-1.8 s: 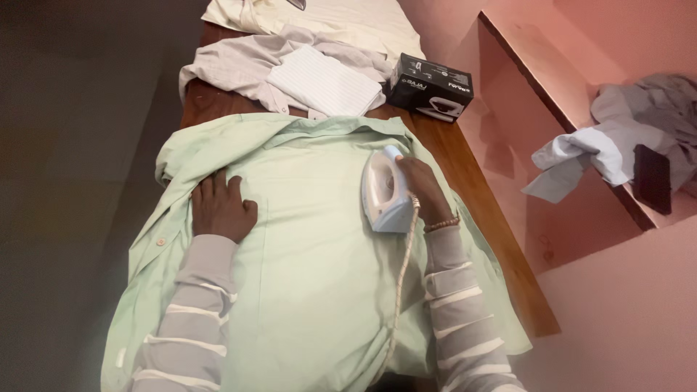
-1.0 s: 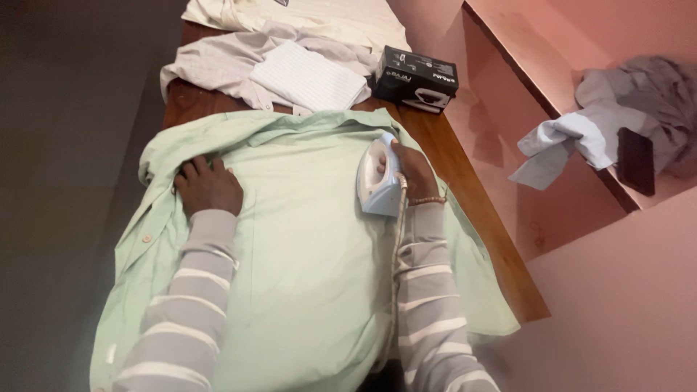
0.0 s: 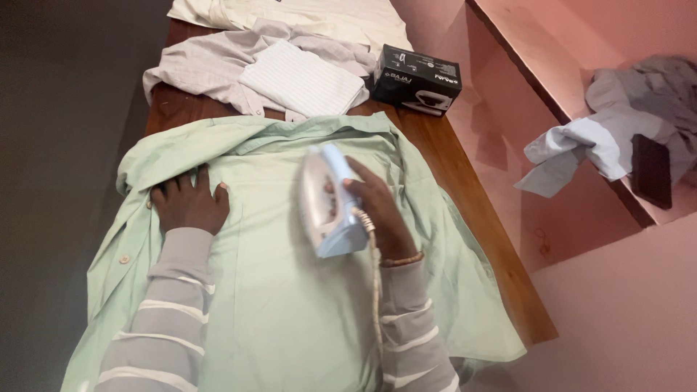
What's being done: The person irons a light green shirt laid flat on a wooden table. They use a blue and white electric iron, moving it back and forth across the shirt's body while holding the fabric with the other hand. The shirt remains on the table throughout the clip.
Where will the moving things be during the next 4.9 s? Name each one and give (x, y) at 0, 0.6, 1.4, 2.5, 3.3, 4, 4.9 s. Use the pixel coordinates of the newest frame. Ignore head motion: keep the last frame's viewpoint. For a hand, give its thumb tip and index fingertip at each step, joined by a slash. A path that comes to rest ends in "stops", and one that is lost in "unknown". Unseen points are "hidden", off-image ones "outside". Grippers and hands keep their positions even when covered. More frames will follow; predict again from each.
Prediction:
blue and white electric iron: (332, 203) (277, 231) (322, 207) (349, 208) (301, 220) (352, 208) (330, 216)
right hand: (349, 184)/(339, 159) (278, 205)/(275, 181) (332, 179)/(333, 165) (359, 179)/(361, 168) (309, 191)/(309, 176) (369, 180)/(365, 172) (337, 189)/(336, 174)

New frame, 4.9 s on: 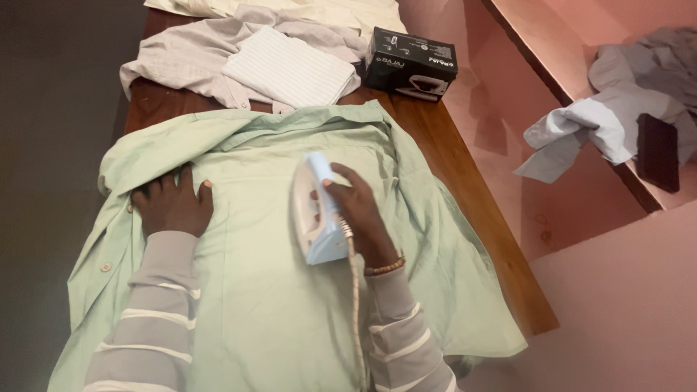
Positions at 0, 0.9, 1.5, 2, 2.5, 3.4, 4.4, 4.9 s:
blue and white electric iron: (319, 210) (289, 215) (338, 195) (367, 197) (280, 228) (274, 234) (354, 200) (371, 199)
left hand: (206, 186)/(185, 166) (207, 188)/(186, 167) (206, 189)/(185, 167) (207, 188)/(185, 166) (205, 189)/(185, 168) (205, 188)/(184, 167) (204, 188)/(183, 167) (206, 183)/(198, 182)
right hand: (325, 182)/(325, 167) (292, 194)/(296, 170) (352, 168)/(356, 156) (386, 168)/(388, 159) (297, 209)/(286, 181) (285, 212)/(276, 187) (372, 177)/(367, 161) (391, 174)/(385, 160)

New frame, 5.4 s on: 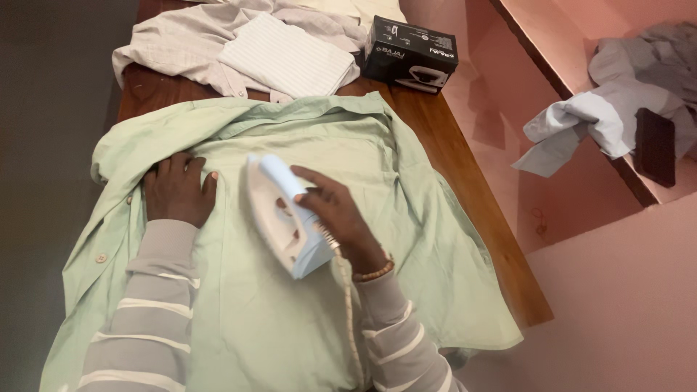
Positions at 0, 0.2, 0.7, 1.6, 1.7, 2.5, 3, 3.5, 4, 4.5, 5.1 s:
blue and white electric iron: (285, 217) (269, 227) (267, 203) (340, 183) (347, 177) (362, 189) (266, 234) (279, 220) (316, 209) (350, 200) (374, 189)
right hand: (300, 199)/(292, 172) (276, 208)/(268, 181) (273, 178)/(267, 156) (356, 155)/(349, 145) (365, 151)/(359, 140) (378, 165)/(377, 153) (271, 209)/(260, 186) (285, 198)/(279, 176) (325, 184)/(318, 166) (366, 175)/(362, 160) (394, 164)/(393, 154)

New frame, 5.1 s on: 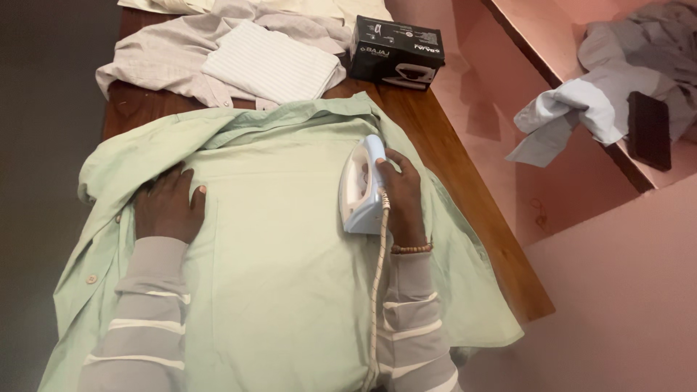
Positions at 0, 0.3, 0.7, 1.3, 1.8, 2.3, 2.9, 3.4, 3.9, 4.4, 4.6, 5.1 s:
blue and white electric iron: (363, 188) (358, 195) (338, 204) (297, 214) (251, 214) (240, 218) (270, 193) (313, 187) (345, 182) (357, 173) (350, 181) (277, 204)
right hand: (381, 162)/(380, 151) (373, 169)/(367, 157) (350, 177)/(343, 162) (304, 192)/(297, 174) (253, 185)/(248, 169) (233, 184)/(222, 170) (269, 165)/(264, 150) (319, 158)/(311, 149) (358, 152)/(350, 144) (371, 142)/(368, 137) (359, 143)/(354, 141) (274, 168)/(268, 158)

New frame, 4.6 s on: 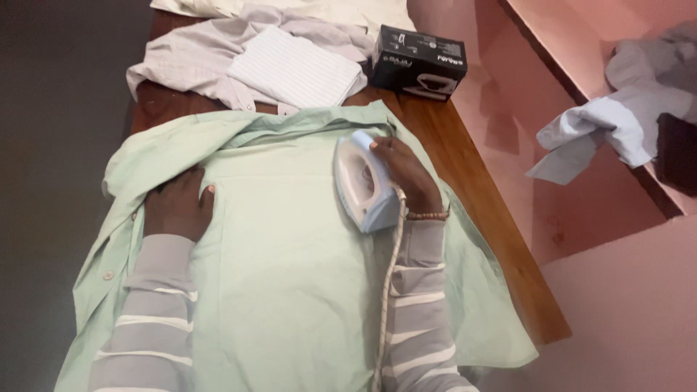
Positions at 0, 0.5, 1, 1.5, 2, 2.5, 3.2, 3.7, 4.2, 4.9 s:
blue and white electric iron: (365, 184) (290, 204) (271, 211) (293, 201) (346, 184) (372, 179) (311, 207) (285, 203) (333, 188) (370, 183)
right hand: (377, 146)/(371, 144) (289, 168)/(284, 158) (267, 182)/(266, 160) (297, 173)/(299, 150) (355, 153)/(358, 141) (384, 146)/(383, 141) (307, 174)/(297, 167) (274, 168)/(278, 156) (337, 156)/(339, 146) (379, 144)/(382, 142)

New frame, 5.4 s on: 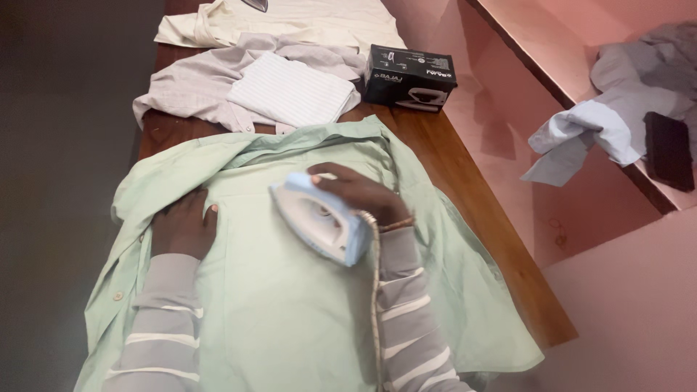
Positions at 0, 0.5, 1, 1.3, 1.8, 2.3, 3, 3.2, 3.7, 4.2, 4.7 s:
blue and white electric iron: (320, 219) (286, 223) (318, 209) (348, 210) (370, 198) (317, 213) (307, 218) (325, 206) (362, 198) (368, 196) (303, 229)
right hand: (314, 181)/(306, 177) (277, 189)/(278, 176) (314, 182)/(318, 166) (349, 179)/(353, 163) (373, 165)/(381, 156) (311, 179)/(314, 160) (295, 187)/(301, 171) (320, 173)/(328, 160) (362, 161)/(371, 155) (369, 163)/(377, 153) (288, 200)/(291, 174)

